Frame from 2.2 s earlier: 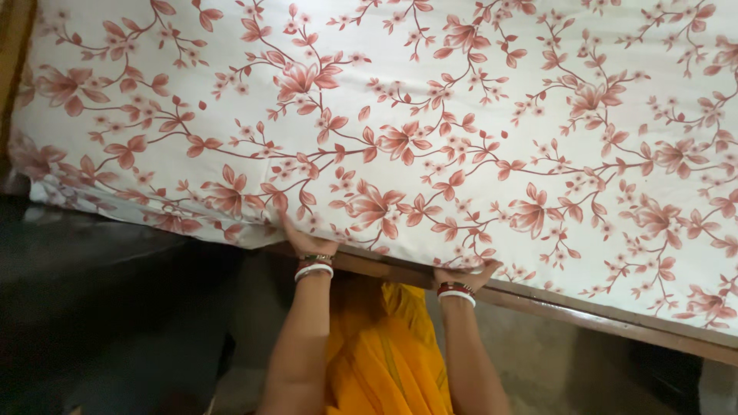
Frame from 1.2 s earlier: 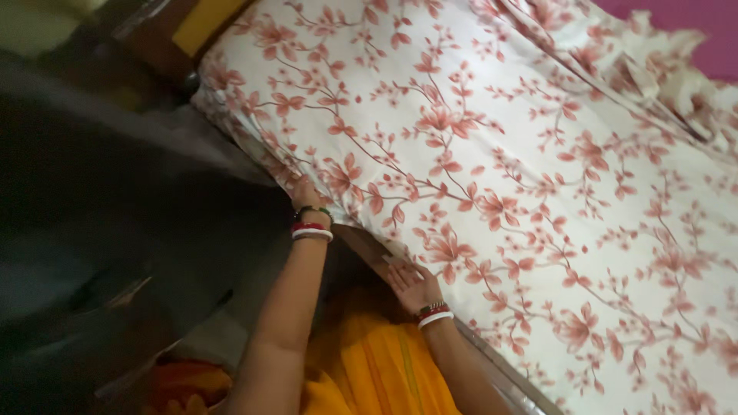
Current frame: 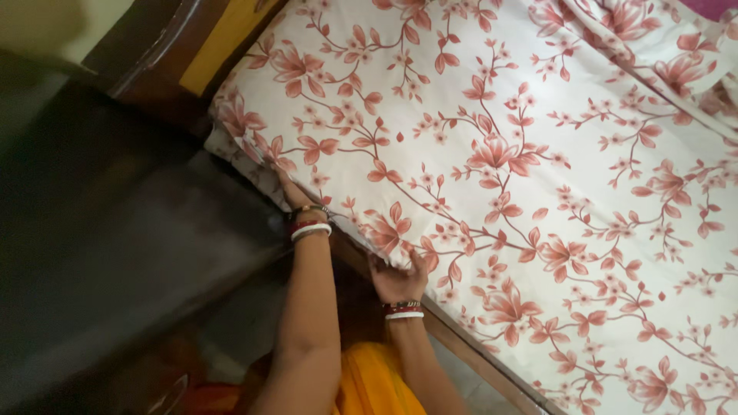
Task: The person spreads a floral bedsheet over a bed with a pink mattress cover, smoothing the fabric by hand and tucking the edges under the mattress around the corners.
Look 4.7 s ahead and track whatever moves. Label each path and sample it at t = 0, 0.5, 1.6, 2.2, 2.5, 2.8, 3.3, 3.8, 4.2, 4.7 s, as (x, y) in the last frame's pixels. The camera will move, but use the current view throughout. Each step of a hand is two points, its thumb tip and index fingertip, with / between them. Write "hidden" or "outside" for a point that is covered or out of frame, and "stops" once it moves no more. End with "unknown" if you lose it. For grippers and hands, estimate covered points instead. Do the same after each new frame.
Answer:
white and pink floral bedsheet: (553, 184) (548, 184) (529, 112) (428, 87) (411, 95) (419, 98) (416, 103) (469, 122) (543, 165) (563, 189)
left hand: (277, 167)/(293, 159) (286, 171)/(280, 165) (287, 194)/(288, 184) (269, 167)/(268, 158) (247, 138)/(245, 131) (249, 129)/(247, 124) (263, 135)/(241, 133) (273, 145)/(249, 139) (323, 202)/(301, 190) (316, 191)/(334, 188)
right hand: (415, 252)/(405, 244) (393, 268)/(370, 262) (349, 195)/(334, 161) (222, 123)/(210, 99) (223, 109)/(218, 101) (224, 118)/(221, 123) (246, 110)/(249, 108) (279, 139)/(269, 116) (378, 220)/(372, 187) (402, 286)/(393, 270)

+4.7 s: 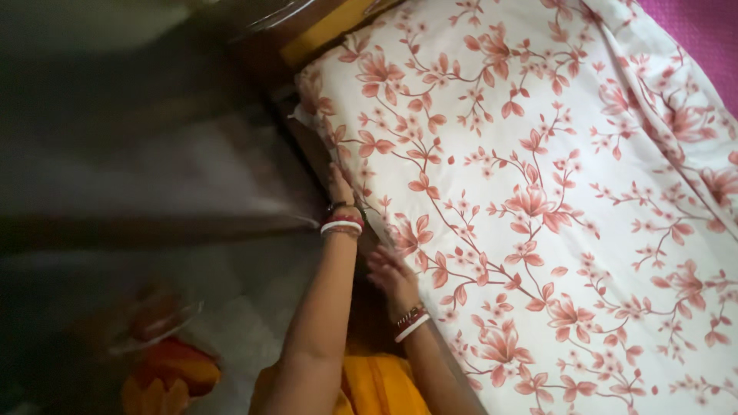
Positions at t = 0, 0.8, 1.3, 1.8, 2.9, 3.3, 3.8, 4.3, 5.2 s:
white and pink floral bedsheet: (565, 207) (518, 187) (522, 181) (565, 171) (603, 142) (603, 130) (596, 132) (589, 129) (568, 128)
left hand: (332, 161)/(349, 166) (337, 157)/(355, 161) (342, 120)/(357, 119) (454, 157)/(442, 123) (492, 77)/(490, 33) (496, 58)/(500, 12) (502, 43)/(505, 2) (456, 83)/(446, 44) (401, 57)/(383, 27)
right hand: (388, 264)/(383, 248) (411, 219)/(404, 205) (396, 199)/(400, 190) (476, 223)/(478, 214) (521, 129)/(555, 118) (524, 110)/(562, 101) (526, 106)/(564, 94) (486, 127)/(514, 111) (388, 157)/(418, 118)

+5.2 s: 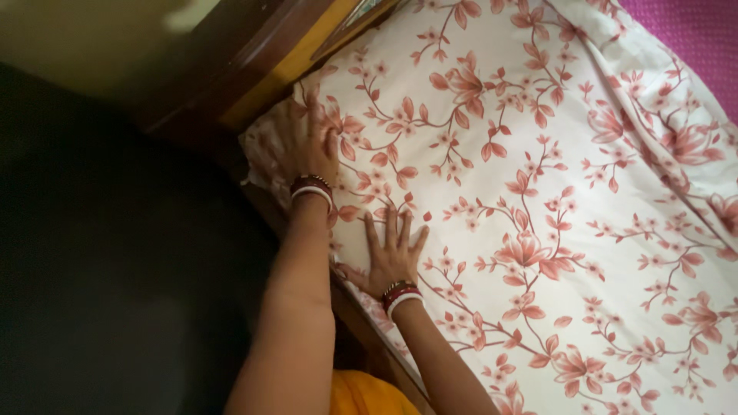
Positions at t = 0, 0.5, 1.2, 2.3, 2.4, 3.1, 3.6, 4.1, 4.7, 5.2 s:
white and pink floral bedsheet: (565, 219) (567, 216) (609, 285) outside outside outside outside outside outside outside
left hand: (337, 130)/(305, 99) (317, 79)/(290, 97) (420, 199)/(405, 154) outside outside outside/(735, 413) outside outside outside/(731, 382) outside
right hand: (338, 268)/(370, 212) (339, 261)/(368, 208) (388, 268)/(409, 231) outside outside outside outside outside outside outside

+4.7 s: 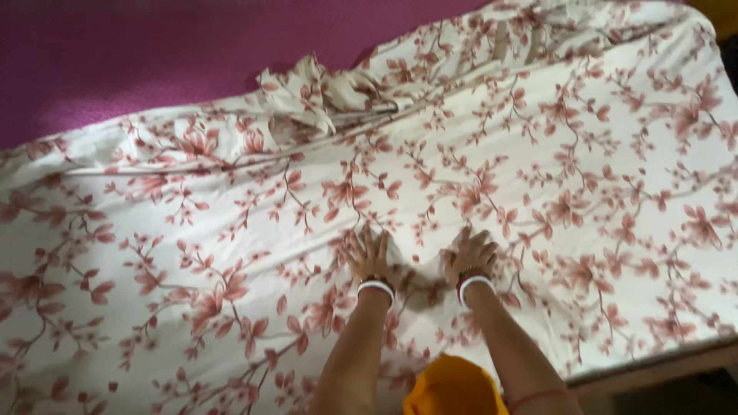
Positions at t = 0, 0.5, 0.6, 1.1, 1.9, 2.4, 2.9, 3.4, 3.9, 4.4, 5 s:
white and pink floral bedsheet: (381, 184) (403, 137) (406, 115) (417, 83) (402, 78) (399, 86) (396, 81) (394, 78) (372, 102) (349, 125) (339, 118)
left hand: (408, 266)/(385, 228) (379, 108)/(368, 69) (377, 91)/(363, 60) (376, 77)/(354, 54) (375, 77)/(352, 55) (373, 80)/(351, 62) (373, 84)/(350, 61) (377, 46)/(366, 20) (374, 37)/(382, 26) (266, 73)/(264, 76) (243, 33)/(231, 34)
right hand: (446, 252)/(472, 228) (438, 85)/(451, 52) (437, 72)/(446, 43) (451, 46)/(453, 28) (452, 43)/(453, 22) (435, 31)/(454, 16) (435, 35)/(453, 16) (435, 32)/(452, 14) (383, 43)/(385, 8) (384, 64)/(379, 28) (387, 48)/(390, 32)

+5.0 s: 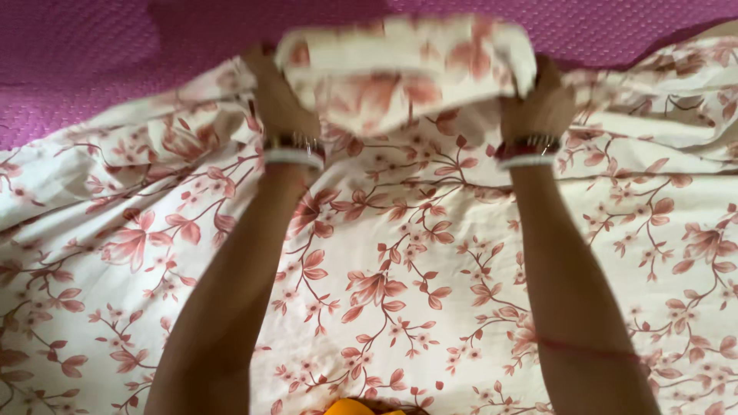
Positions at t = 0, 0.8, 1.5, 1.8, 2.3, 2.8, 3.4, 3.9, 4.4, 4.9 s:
white and pink floral bedsheet: (398, 225) (402, 233) (414, 201) (433, 195) (439, 180) (459, 175) (445, 173) (445, 175) (440, 171) (412, 144)
left hand: (275, 64)/(259, 44) (353, 67)/(350, 69) (348, 54)/(311, 79) (351, 84)/(314, 100) (353, 105)/(316, 111) (371, 105)/(338, 109) (365, 115)/(332, 108) (384, 136)/(355, 125) (382, 103)/(355, 84) (293, 7)/outside
right hand: (514, 85)/(532, 58) (507, 102)/(457, 113) unknown

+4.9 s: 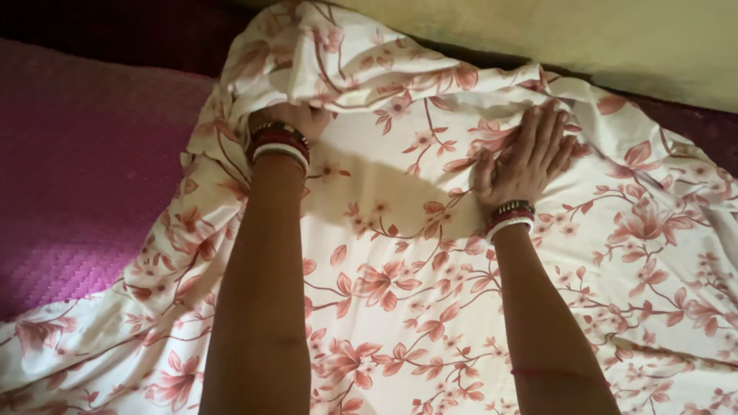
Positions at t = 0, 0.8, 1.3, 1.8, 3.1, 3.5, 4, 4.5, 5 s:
white and pink floral bedsheet: (404, 254) (404, 251) (370, 258) (314, 252) (292, 219) (297, 229) (297, 227) (221, 267) (164, 303)
left hand: (311, 139)/(280, 123) (377, 183)/(353, 138) (287, 195)/(266, 183) (253, 151)/(232, 151) (250, 177)/(228, 160) (260, 187)/(241, 167) (260, 140)/(249, 114) (175, 171)/(134, 142) (90, 159)/(58, 130)
right hand: (489, 148)/(536, 104) (484, 149)/(523, 106) (486, 156)/(526, 124) (475, 165)/(517, 137) (272, 127)/(271, 103) (283, 136)/(286, 106) (316, 106)/(331, 57) (229, 172)/(236, 138) (139, 216)/(129, 184)

